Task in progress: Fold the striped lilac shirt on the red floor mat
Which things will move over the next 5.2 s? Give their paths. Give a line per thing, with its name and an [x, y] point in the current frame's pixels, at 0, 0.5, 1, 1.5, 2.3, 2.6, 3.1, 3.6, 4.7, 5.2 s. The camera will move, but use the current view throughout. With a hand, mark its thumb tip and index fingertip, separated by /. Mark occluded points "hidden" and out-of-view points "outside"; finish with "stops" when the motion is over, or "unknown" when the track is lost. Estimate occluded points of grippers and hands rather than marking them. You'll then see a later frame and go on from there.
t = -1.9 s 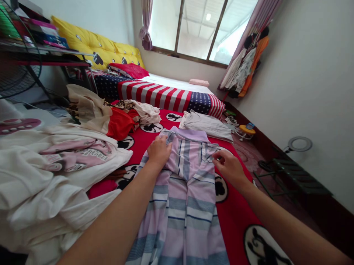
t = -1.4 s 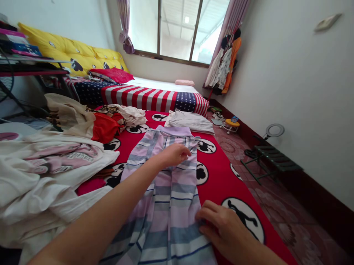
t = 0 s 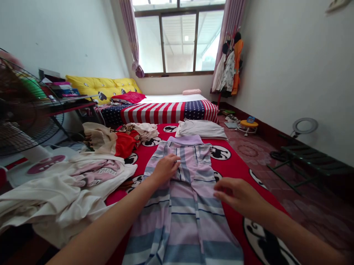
striped lilac shirt: [184, 197] [183, 187] [182, 188] [180, 190] [183, 182] [179, 186] [184, 207] [181, 221] [178, 230] [177, 226]
left hand: [180, 162]/[182, 160] [184, 161]/[181, 150] [185, 159]/[181, 150] [154, 147]/[156, 143] [152, 152]/[152, 153] [149, 151]/[149, 150] [169, 159]/[168, 152] [169, 165]/[173, 161] outside outside
right hand: [215, 192]/[215, 192] [202, 153]/[205, 154] [195, 157]/[194, 149] [186, 152]/[185, 152] [163, 141]/[161, 142] [161, 144]/[159, 140] [204, 180]/[200, 179] [212, 233]/[199, 226] outside outside

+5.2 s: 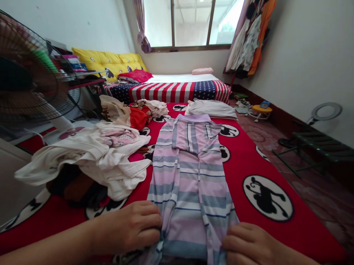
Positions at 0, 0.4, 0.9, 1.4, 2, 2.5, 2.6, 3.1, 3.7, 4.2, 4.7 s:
striped lilac shirt: [189, 177] [196, 146] [192, 142] [190, 158] [188, 160] [185, 156] [183, 156] [183, 155] [184, 156] stops
left hand: [154, 234]/[156, 245] [180, 129]/[178, 137] [178, 143]/[174, 135] [158, 189]/[168, 182] [163, 144]/[165, 146] [171, 135]/[173, 140] [171, 134]/[175, 139] [169, 131]/[173, 139] [171, 135]/[174, 143] [176, 149]/[176, 152] [163, 173]/[166, 157]
right hand: outside [208, 138]/[207, 141] [208, 142]/[213, 131] [229, 179]/[221, 168] [170, 142]/[169, 138] [170, 134]/[171, 134] [169, 133]/[169, 133] [171, 134]/[176, 139] [173, 127]/[176, 131] [177, 122]/[181, 125] [174, 130]/[175, 129]

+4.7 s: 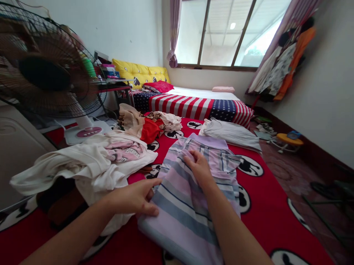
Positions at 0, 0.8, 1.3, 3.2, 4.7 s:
striped lilac shirt: [191, 195] [199, 201] [199, 195] [197, 175] [196, 188]
left hand: [160, 214]/[168, 187] [219, 183]/[217, 170] [214, 169]/[213, 163] [190, 138]/[187, 130] [144, 201]/[150, 209]
right hand: [184, 156]/[185, 154] [283, 126]/[277, 126] [230, 149]/[230, 146] [227, 149]/[232, 140] [238, 241]/[235, 245]

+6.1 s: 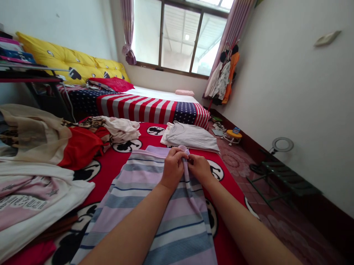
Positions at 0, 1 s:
left hand: [180, 158]/[189, 158] [186, 167]/[193, 157]
right hand: [187, 161]/[186, 161] [198, 175]/[198, 173]

